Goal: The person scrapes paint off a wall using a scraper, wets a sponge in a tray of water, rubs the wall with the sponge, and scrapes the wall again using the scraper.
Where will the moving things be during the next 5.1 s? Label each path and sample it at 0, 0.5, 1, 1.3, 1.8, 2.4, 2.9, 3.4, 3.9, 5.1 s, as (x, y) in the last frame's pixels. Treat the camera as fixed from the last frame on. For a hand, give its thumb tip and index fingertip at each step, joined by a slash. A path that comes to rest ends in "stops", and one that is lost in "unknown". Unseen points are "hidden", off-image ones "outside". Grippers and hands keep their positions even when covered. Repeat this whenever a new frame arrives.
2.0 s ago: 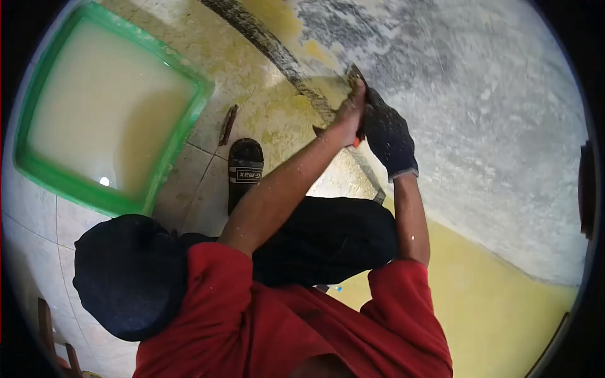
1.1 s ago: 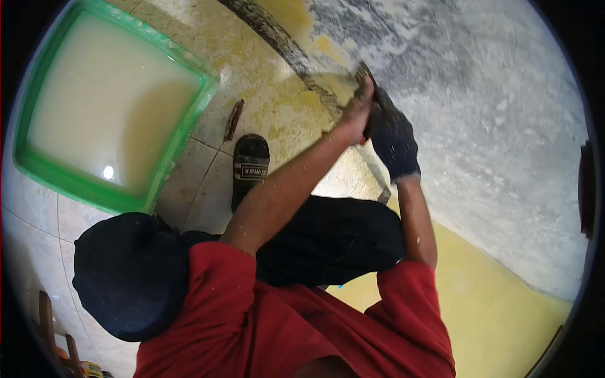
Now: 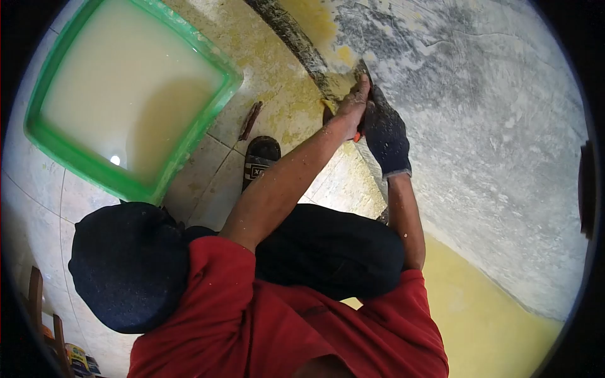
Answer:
metal paint scraper: (366, 76) (385, 88) (384, 84) (374, 68) (393, 85) (379, 80) (372, 78) (378, 81) (374, 76) (390, 92)
dark sponge pad with orange trim: (355, 132) (369, 145) (367, 141) (362, 138) (378, 150) (372, 143) (357, 138) (359, 140) (357, 136) (373, 147)
left hand: (364, 76)/(377, 96) (388, 92)/(392, 117) (381, 83)/(386, 101) (373, 67)/(387, 89) (393, 90)/(402, 117) (378, 81)/(392, 104) (369, 77)/(375, 94) (377, 83)/(377, 100) (372, 78)/(373, 94) (395, 94)/(386, 104)
right hand: (368, 110)/(370, 94) (388, 125)/(391, 107) (382, 123)/(384, 106) (380, 112)/(379, 92) (390, 138)/(391, 120) (382, 121)/(382, 102) (370, 111)/(372, 97) (376, 116)/(375, 103) (371, 112)/(373, 98) (392, 125)/(389, 113)

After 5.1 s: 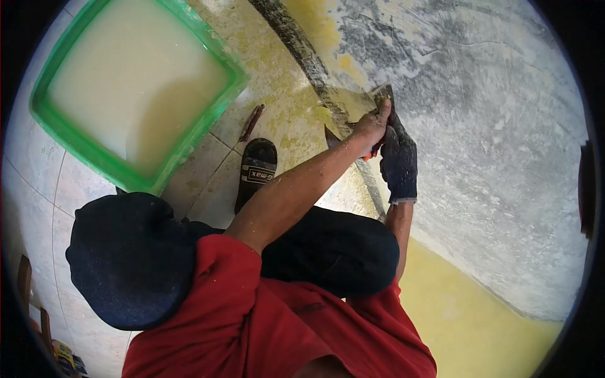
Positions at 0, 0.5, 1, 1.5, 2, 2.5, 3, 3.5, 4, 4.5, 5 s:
metal paint scraper: (388, 98) (387, 103) (393, 93) (444, 154) (445, 150) (452, 149) (423, 176) (428, 183) (443, 114) (426, 78) (418, 69)
dark sponge pad with orange trim: (370, 151) (366, 155) (329, 106) (322, 43) (355, 84) (336, 69) outside outside (333, 117) (388, 138) (381, 136)
left hand: (392, 100)/(383, 111) (387, 110)/(383, 128) (336, 71)/(335, 98) (306, 25)/(316, 27) (356, 55)/(347, 59) (344, 61)/(342, 53) outside outside (358, 96)/(346, 93) (423, 76)/(428, 102) (417, 72)/(418, 101)
right hand: (389, 129)/(387, 118) (386, 136)/(384, 124) (397, 129)/(393, 113) (438, 201)/(444, 174) (442, 189)/(446, 167) (451, 193)/(454, 167) (450, 198)/(453, 174) (451, 209)/(453, 186) (434, 155)/(441, 136) (420, 124)/(423, 106) (413, 111)/(417, 93)

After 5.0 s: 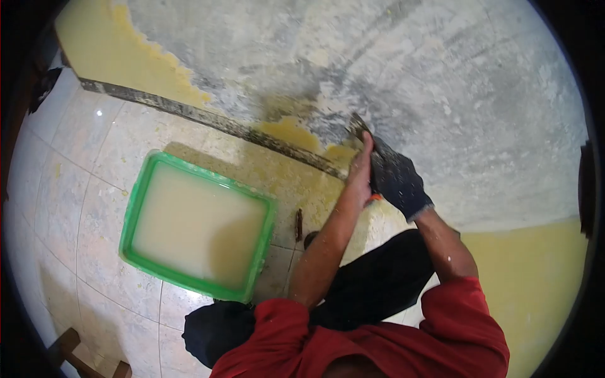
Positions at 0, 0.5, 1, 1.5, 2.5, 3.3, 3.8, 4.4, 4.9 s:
metal paint scraper: (364, 130) (366, 134) (352, 132) (356, 132) (355, 131) (343, 126) (343, 124) (353, 126) (320, 118)
dark sponge pad with orange trim: (373, 192) (376, 196) (367, 187) (374, 189) (372, 188) (361, 183) (362, 182) (369, 186) (347, 173)
left hand: (365, 133)/(384, 146) (364, 133)/(383, 145) (355, 132)/(378, 145) (359, 134)/(379, 147) (356, 134)/(378, 151) (345, 127)/(369, 146) (347, 125)/(368, 148) (355, 127)/(373, 142) (321, 119)/(344, 129)
right hand: (375, 165)/(372, 149) (374, 161)/(376, 142) (367, 164)/(362, 142) (372, 165)/(370, 152) (373, 165)/(368, 148) (365, 163)/(358, 147) (368, 163)/(358, 145) (368, 159)/(364, 145) (339, 146)/(336, 137)

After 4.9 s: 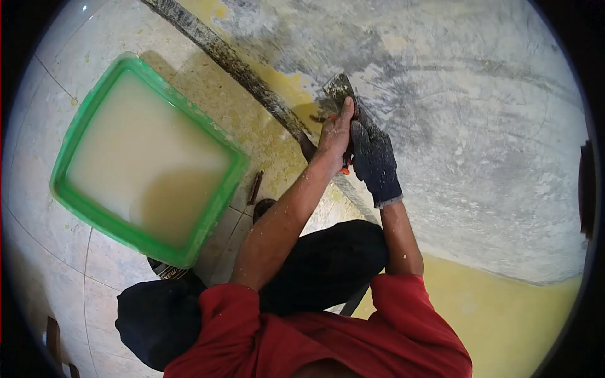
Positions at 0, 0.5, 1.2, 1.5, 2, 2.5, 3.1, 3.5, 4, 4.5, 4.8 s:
metal paint scraper: (345, 94) (354, 110) (360, 120) (353, 114) (371, 130) (384, 139) (382, 137) (388, 141) (379, 134) (370, 128) (383, 138)
dark sponge pad with orange trim: (346, 162) (349, 174) (355, 181) (351, 177) (361, 189) (370, 196) (371, 195) (374, 197) (368, 190) (363, 185) (372, 193)
left hand: (349, 97)/(359, 116) (358, 113)/(367, 134) (362, 122)/(372, 145) (356, 118)/(370, 138) (373, 134)/(378, 159) (389, 143)/(389, 165) (385, 139)/(386, 161) (390, 142)/(390, 170) (383, 135)/(387, 157) (374, 128)/(381, 150) (387, 138)/(388, 166)
right hand: (354, 133)/(351, 121) (361, 158)/(358, 139) (366, 157)/(362, 141) (359, 150)/(358, 137) (374, 160)/(374, 145) (385, 183)/(385, 163) (386, 174)/(382, 156) (391, 172)/(388, 161) (385, 167)/(383, 152) (380, 162)/(374, 160) (388, 167)/(384, 157)

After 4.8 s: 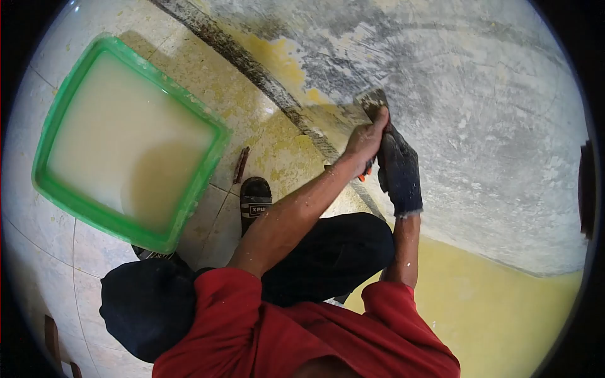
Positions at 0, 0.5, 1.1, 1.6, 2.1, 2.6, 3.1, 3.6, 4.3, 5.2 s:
metal paint scraper: (378, 107) (374, 105) (372, 103) (376, 105) (388, 105) (384, 91) (382, 84) (381, 80) (390, 90) (391, 71)
dark sponge pad with orange trim: (366, 168) (362, 166) (358, 163) (361, 163) (375, 171) (363, 154) (361, 153) (359, 147) (362, 152) (323, 137)
left hand: (383, 107)/(383, 139) (376, 106)/(380, 139) (375, 101)/(378, 124) (380, 104)/(381, 134) (392, 104)/(396, 135) (384, 93)/(387, 115) (381, 84)/(388, 111) (380, 81)/(384, 110) (384, 86)/(380, 101) (386, 66)/(377, 83)
right hand: (383, 138)/(379, 128) (380, 146)/(375, 142) (382, 140)/(377, 138) (388, 138)/(378, 146) (395, 147)/(392, 128) (386, 145)/(388, 114) (375, 129)/(382, 114) (382, 123)/(381, 105) (367, 139)/(377, 119) (370, 114)/(379, 99)

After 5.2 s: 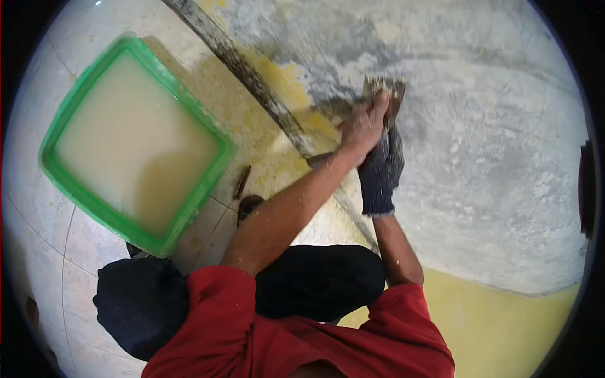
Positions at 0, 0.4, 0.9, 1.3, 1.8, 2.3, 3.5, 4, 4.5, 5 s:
metal paint scraper: (389, 98) (388, 108) (379, 121) (387, 119) (367, 113) (357, 96) (355, 98) (352, 90) (350, 95) (375, 118)
dark sponge pad with orange trim: (323, 159) (317, 166) (309, 159) (363, 171) (346, 162) (340, 146) (335, 146) (334, 141) (333, 140) (355, 167)
left hand: (385, 94)/(376, 110) (382, 99)/(378, 126) (377, 115)/(359, 133) (385, 118)/(386, 134) (366, 109)/(362, 119) (358, 98)/(362, 122) (354, 91)/(354, 112) (347, 83)/(352, 102) (349, 85)/(345, 111) (375, 109)/(374, 133)
right hand: (369, 138)/(377, 124) (356, 152)/(368, 136) (360, 155)/(367, 142) (387, 160)/(387, 142) (375, 147)/(371, 138) (356, 146)/(362, 125) (349, 145)/(353, 126) (349, 141)/(353, 115) (349, 141)/(352, 119) (370, 165)/(375, 144)

